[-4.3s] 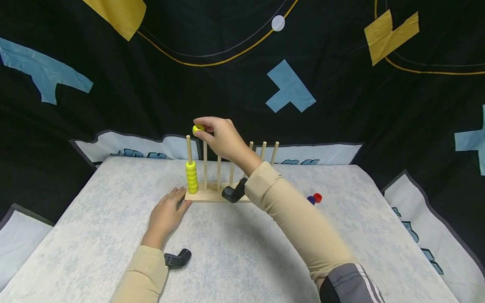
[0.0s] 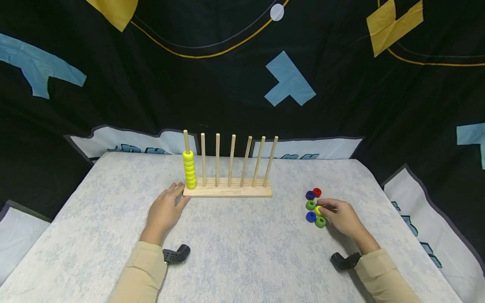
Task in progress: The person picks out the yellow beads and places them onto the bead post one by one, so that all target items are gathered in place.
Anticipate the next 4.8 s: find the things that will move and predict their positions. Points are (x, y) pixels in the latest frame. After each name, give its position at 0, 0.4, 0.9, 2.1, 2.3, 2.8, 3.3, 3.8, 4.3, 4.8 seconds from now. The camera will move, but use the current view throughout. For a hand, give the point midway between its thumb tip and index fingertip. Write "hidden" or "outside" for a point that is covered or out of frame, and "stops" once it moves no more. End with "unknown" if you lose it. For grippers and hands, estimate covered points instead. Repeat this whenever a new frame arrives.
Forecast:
yellow bead: (318, 211) (321, 210) (320, 205) (260, 197) (250, 194) (238, 172) (231, 145) (224, 126) (204, 122) (186, 127)
right hand: (311, 204) (313, 206) (312, 202) (252, 196) (243, 193) (230, 172) (224, 144) (216, 124) (196, 120) (178, 126)

